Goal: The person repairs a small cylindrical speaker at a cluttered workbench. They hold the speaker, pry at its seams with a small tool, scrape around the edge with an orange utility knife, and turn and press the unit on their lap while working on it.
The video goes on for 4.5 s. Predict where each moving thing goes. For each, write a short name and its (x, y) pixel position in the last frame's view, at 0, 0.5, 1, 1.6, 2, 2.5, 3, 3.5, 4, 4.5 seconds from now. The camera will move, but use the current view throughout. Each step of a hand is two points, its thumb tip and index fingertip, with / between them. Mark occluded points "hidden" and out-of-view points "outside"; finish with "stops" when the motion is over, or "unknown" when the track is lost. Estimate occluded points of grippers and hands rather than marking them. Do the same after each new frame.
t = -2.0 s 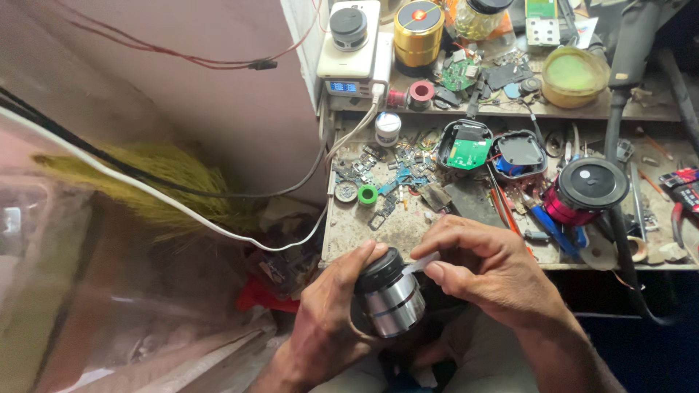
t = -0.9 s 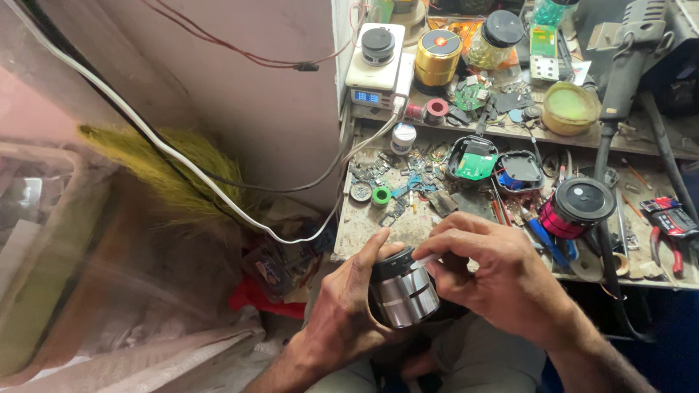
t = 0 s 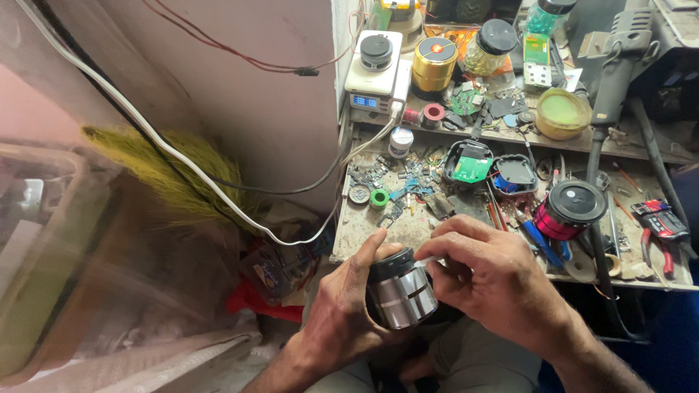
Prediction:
silver cylindrical speaker: (402, 289) (400, 293) (407, 295) (401, 293) (401, 297) (401, 309) (390, 314) (369, 307) (378, 310) (360, 310)
small white plastic pry pick: (428, 260) (414, 275) (429, 272) (410, 281) (410, 285) (427, 277) (421, 281) (451, 270) (428, 283) (434, 300)
left hand: (408, 326)/(379, 228) (409, 326)/(381, 229) (409, 328)/(374, 225) (405, 317)/(372, 220) (397, 335)/(371, 228) (397, 340)/(369, 239) (402, 351)/(356, 245) (388, 348)/(351, 267) (405, 334)/(357, 273) (382, 346)/(340, 269)
right hand: (434, 270)/(423, 258) (423, 282)/(408, 270) (433, 279)/(423, 265) (415, 285)/(405, 277) (413, 289)/(407, 279) (434, 280)/(427, 269) (430, 286)/(423, 274) (461, 281)/(451, 266) (436, 295)/(424, 285) (441, 310)/(433, 293)

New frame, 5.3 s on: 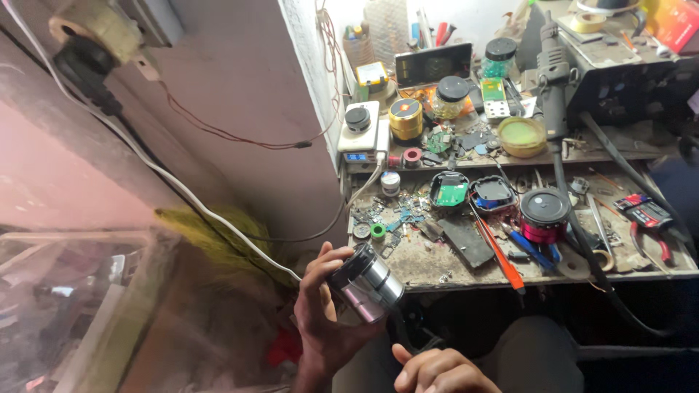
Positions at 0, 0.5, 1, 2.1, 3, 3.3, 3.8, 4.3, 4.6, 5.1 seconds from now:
silver cylindrical speaker: (367, 283) (350, 306) (371, 319) (364, 332) (364, 329) (362, 329) (352, 328) (343, 327) (342, 328) (356, 327)
small white plastic pry pick: (452, 309) (452, 317) (411, 292) (384, 300) (376, 298) (378, 298) (381, 300) (373, 302) (373, 300) (365, 299)
left hand: (390, 309)/(337, 260) (352, 348)/(315, 271) (375, 368)/(346, 280) (369, 379)/(344, 289) (368, 372)/(343, 287) (366, 372)/(341, 286) (354, 372)/(332, 285) (344, 372)/(326, 282) (339, 371)/(324, 283) (354, 373)/(340, 283)
right hand: (441, 392)/outside (463, 320)/(453, 309) (425, 301)/(413, 290) (397, 310)/(389, 295) (383, 308)/(375, 294) (387, 307)/(378, 293) (391, 307)/(382, 295) (380, 310)/(378, 296) (379, 307)/(375, 294) (372, 308)/(367, 295)

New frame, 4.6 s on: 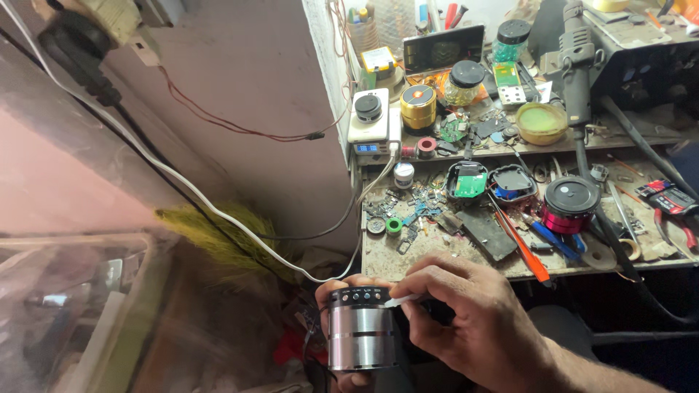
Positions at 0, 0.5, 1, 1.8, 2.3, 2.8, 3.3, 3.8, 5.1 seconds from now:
silver cylindrical speaker: (362, 329) (375, 327) (401, 319) (424, 314) (429, 313) (430, 309) (420, 310) (372, 316) (323, 312)
small white plastic pry pick: (400, 300) (393, 301) (406, 294) (416, 292) (425, 290) (423, 288) (440, 281) (429, 284) (368, 294)
left hand: (363, 375)/(338, 282) (378, 376)/(355, 282) (408, 367)/(380, 276) (440, 352)/(402, 273) (442, 345)/(410, 271) (446, 344)/(408, 269) (440, 354)/(399, 269) (366, 364)/(360, 269) (300, 355)/(331, 263)
right hand: (406, 308)/(402, 294) (400, 309)/(395, 295) (414, 301)/(408, 289) (430, 302)/(418, 289) (440, 300)/(426, 284) (442, 300)/(425, 284) (455, 292)/(442, 276) (440, 292)/(433, 279) (380, 307)/(373, 287)

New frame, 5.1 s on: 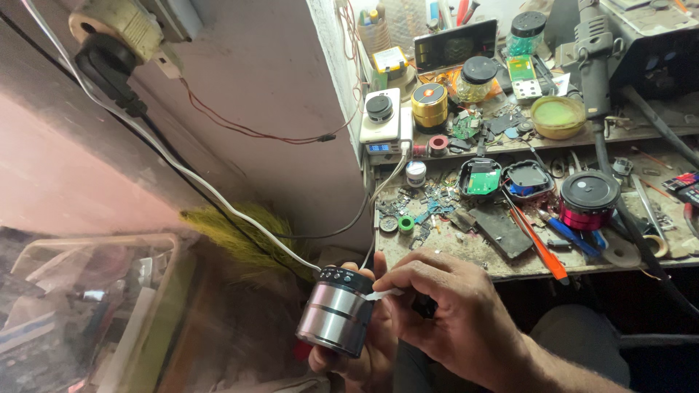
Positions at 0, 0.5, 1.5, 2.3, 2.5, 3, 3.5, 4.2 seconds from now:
silver cylindrical speaker: (336, 311) (332, 309) (334, 311) (345, 312) (350, 313) (366, 313) (379, 313) (403, 312)
small white plastic pry pick: (378, 295) (380, 298) (377, 295) (374, 292) (375, 287) (385, 283) (393, 281) (401, 282)
left hand: (315, 353)/(344, 264) (307, 347)/(335, 268) (312, 347)/(345, 268) (325, 351)/(354, 269) (335, 354)/(357, 270) (352, 355)/(359, 270) (372, 355)/(364, 265) (410, 357)/(380, 269)
right hand: (390, 307)/(382, 287) (388, 307)/(385, 292) (389, 309)/(383, 290) (383, 303)/(377, 285) (383, 295)/(377, 280) (393, 288)/(390, 277) (402, 293)/(394, 275) (409, 295)/(403, 278)

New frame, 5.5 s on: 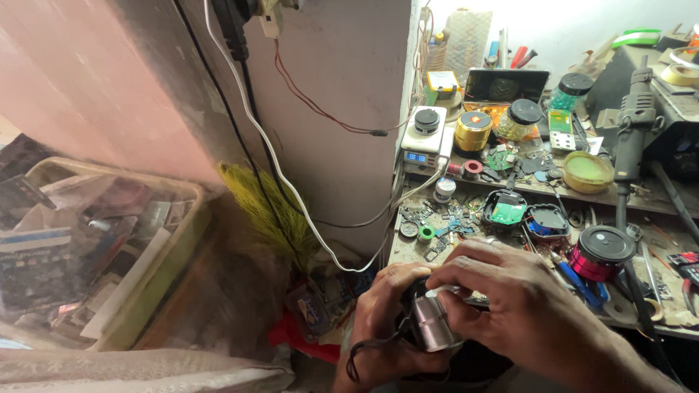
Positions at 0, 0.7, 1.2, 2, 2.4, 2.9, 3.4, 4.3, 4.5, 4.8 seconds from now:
silver cylindrical speaker: (434, 317) (434, 309) (433, 292) (426, 290) (426, 292) (426, 294) (428, 296) (429, 291) stops
small white plastic pry pick: (437, 291) (542, 272) (531, 286) (539, 276) (565, 282) (556, 284) (550, 289) (480, 272) stops
left hand: (450, 354)/(424, 270) (445, 347)/(422, 270) (440, 317)/(426, 260) (435, 310)/(419, 256) (435, 313)/(418, 257) (436, 312)/(418, 258) (435, 313)/(418, 260) (433, 304)/(426, 258) (430, 310)/(425, 260) (435, 313)/(429, 263)
right hand: (442, 300)/(434, 284) (549, 280)/(536, 269) (504, 299)/(496, 289) (518, 294)/(511, 275) (547, 296)/(542, 279) (538, 294)/(541, 280) (537, 300)/(536, 287) (463, 277)/(464, 269) (465, 279)/(466, 272) (454, 325)/(453, 318)

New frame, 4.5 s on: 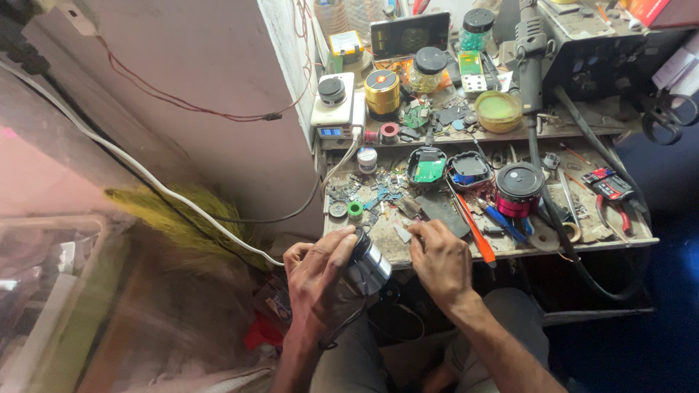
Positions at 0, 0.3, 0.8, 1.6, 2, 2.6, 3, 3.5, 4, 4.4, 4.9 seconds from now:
silver cylindrical speaker: (363, 263) (366, 260) (369, 245) (375, 226) (373, 232) (368, 234) stops
left hand: (373, 280)/(353, 235) (380, 282)/(358, 237) (368, 251)/(361, 230) (378, 237)/(385, 206) (372, 234)/(383, 215) (376, 252)/(372, 219) (372, 254)/(362, 223) (370, 257)/(366, 222) (374, 256)/(363, 220) stops
right hand: (413, 238)/(413, 231) (404, 287)/(403, 280) (450, 347)/(448, 340) (455, 340)/(455, 329) (445, 346)/(439, 335) (449, 346)/(452, 340) (450, 346)/(455, 341) (454, 348)/(450, 341) (457, 350)/(456, 342) (454, 348)/(449, 344) (456, 348)/(457, 341)

